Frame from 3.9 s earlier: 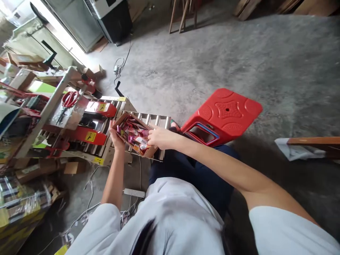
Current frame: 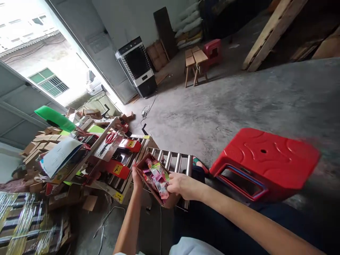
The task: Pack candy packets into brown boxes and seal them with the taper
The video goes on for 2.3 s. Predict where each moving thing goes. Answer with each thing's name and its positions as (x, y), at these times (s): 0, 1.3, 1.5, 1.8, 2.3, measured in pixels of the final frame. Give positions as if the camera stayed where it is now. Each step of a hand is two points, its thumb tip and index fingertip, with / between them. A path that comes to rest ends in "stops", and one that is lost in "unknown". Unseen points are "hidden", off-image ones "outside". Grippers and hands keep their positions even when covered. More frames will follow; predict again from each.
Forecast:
brown cardboard candy box: (157, 181) (163, 178) stops
left hand: (134, 161)/(137, 155) (146, 155)/(151, 157) (151, 156)/(153, 158) (155, 158)/(156, 161) (158, 157)/(157, 160)
right hand: (176, 190)/(175, 194) (159, 183)/(157, 182) (160, 183)/(154, 181) (163, 178)/(156, 175) (162, 177)/(154, 177)

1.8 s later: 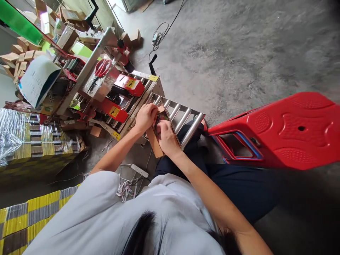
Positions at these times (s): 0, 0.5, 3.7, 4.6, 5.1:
left hand: (157, 108)/(157, 112) (160, 107)/(158, 111) (135, 104)/(141, 103) (140, 113)/(138, 119) (150, 117)/(145, 117)
right hand: (160, 132)/(154, 127) (160, 132)/(151, 129) (165, 149)/(163, 147) (148, 136)/(139, 130) (152, 134)/(146, 127)

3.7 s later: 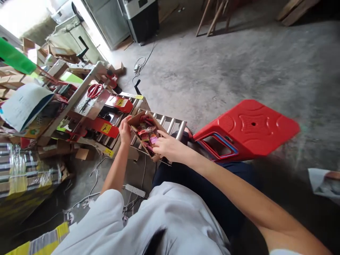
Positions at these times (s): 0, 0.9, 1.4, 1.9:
left hand: (127, 119)/(132, 118) (133, 126)/(130, 132) (142, 129)/(137, 130) (145, 127)/(139, 130)
right hand: (158, 155)/(157, 154) (142, 146)/(133, 142) (145, 144)/(139, 138) (144, 140)/(143, 143)

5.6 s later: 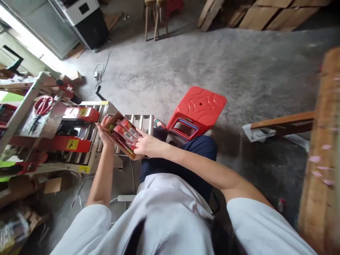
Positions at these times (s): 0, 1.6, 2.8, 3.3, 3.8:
brown cardboard candy box: hidden hidden outside (180, 130) (121, 128)
left hand: (103, 120)/(112, 117) (143, 148)/(134, 131) (187, 139)/(184, 127) unknown
right hand: (139, 150)/(138, 152) (143, 136)/(142, 123) outside (168, 167)/(167, 175) (118, 159)/(111, 145)

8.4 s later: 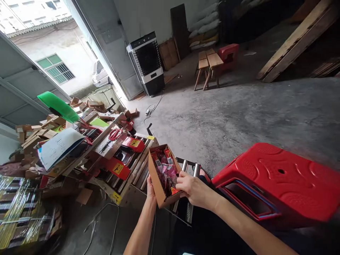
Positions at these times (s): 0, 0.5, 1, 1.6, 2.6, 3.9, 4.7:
brown cardboard candy box: (165, 174) (169, 174) (167, 167) (167, 165) (167, 173) (172, 171) (172, 170)
left hand: (153, 174)/(161, 174) (157, 172)/(166, 175) (159, 167)/(157, 167) (157, 152)/(157, 150) (154, 148)/(153, 142) (163, 164)/(162, 158) (165, 165)/(166, 156)
right hand: (182, 193)/(181, 197) (185, 191)/(184, 196) (183, 188)/(179, 190) (162, 174)/(165, 164) (159, 195)/(163, 175) (176, 172)/(177, 162) (175, 175)/(176, 163)

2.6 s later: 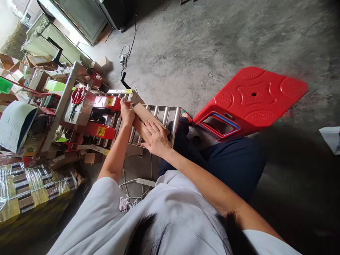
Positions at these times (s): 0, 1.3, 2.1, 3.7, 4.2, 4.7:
brown cardboard candy box: (148, 124) (151, 121) (150, 120) (117, 115) hidden hidden
left hand: (129, 102)/(127, 97) (142, 116)/(139, 110) (143, 117)/(142, 107) (124, 116)/(117, 108) unknown
right hand: (142, 143)/(143, 127) (155, 120)/(155, 111) (154, 123)/(154, 112) (223, 140)/(219, 137) outside unknown

